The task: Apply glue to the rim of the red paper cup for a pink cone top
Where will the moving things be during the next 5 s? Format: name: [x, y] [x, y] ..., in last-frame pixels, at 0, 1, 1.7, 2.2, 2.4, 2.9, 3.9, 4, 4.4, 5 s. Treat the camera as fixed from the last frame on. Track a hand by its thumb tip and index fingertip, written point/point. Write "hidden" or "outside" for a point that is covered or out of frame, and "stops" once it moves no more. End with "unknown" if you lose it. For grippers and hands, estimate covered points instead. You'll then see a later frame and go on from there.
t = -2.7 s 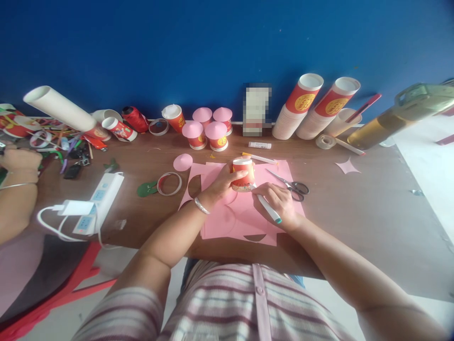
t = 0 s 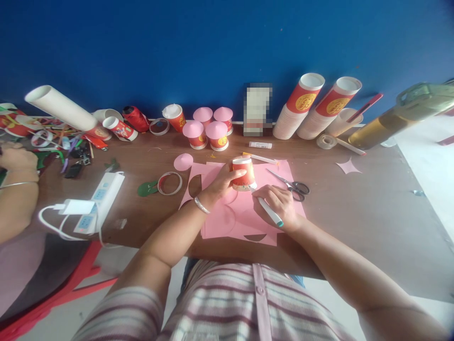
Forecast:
right hand: [258, 195]/[255, 199] [253, 203]/[249, 207] [256, 197]/[253, 199] stops

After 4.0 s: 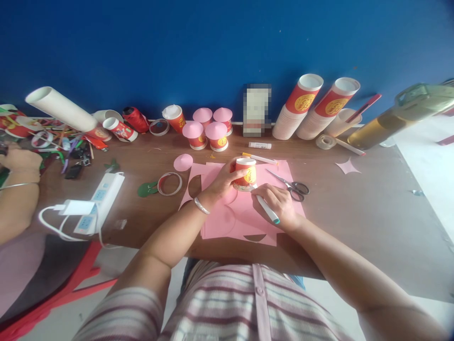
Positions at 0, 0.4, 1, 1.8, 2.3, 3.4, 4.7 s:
white glue pen with teal end: [267, 208] [266, 209] [267, 210] [267, 209] [267, 209] [261, 216] [261, 216]
left hand: [249, 170]/[252, 163] [249, 170]/[252, 164] [245, 168]/[251, 163] [245, 169]/[254, 163] [245, 170]/[254, 163] [248, 169]/[251, 160] [242, 162]/[245, 163]
right hand: [257, 193]/[253, 195] [258, 194]/[252, 194] [258, 194]/[252, 196] [257, 193]/[252, 195] [258, 194]/[252, 194] [251, 202]/[247, 207] [251, 203]/[247, 207]

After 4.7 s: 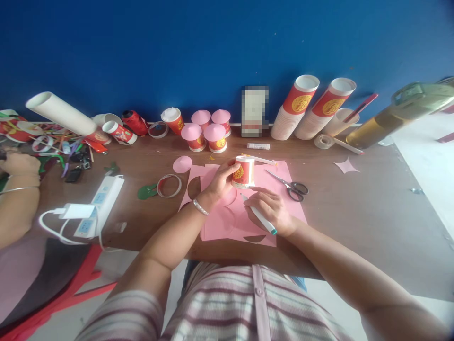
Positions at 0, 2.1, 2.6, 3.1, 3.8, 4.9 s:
white glue pen with teal end: [260, 217] [268, 193] [271, 201] [269, 211] stops
right hand: [250, 204]/[246, 208] [260, 187]/[256, 187] [258, 194]/[254, 183] [256, 198]/[253, 196] [256, 198]/[251, 196] [256, 199]/[250, 199]

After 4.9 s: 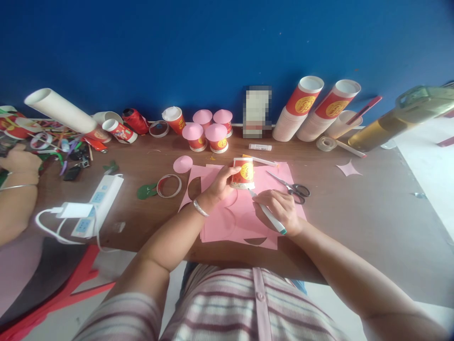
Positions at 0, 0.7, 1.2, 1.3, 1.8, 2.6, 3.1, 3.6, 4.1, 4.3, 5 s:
left hand: [241, 166]/[242, 170] [241, 167]/[249, 168] [241, 169]/[249, 168] [241, 169]/[249, 168] [242, 169]/[248, 168] [241, 171]/[247, 168] [244, 171]/[250, 168] [243, 170]/[251, 167] [237, 166]/[249, 165] [238, 166]/[250, 165] [243, 169]/[252, 163]

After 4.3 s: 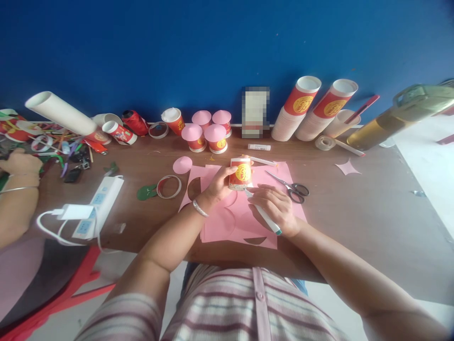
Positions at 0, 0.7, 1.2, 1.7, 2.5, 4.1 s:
white glue pen with teal end: [266, 216] [268, 212] [266, 212] [268, 211] [265, 219] [268, 191]
right hand: [253, 204]/[248, 203] [255, 200]/[250, 197] [255, 199]/[250, 198] [257, 198]/[252, 198] [254, 204]/[248, 207] [258, 188]/[256, 186]

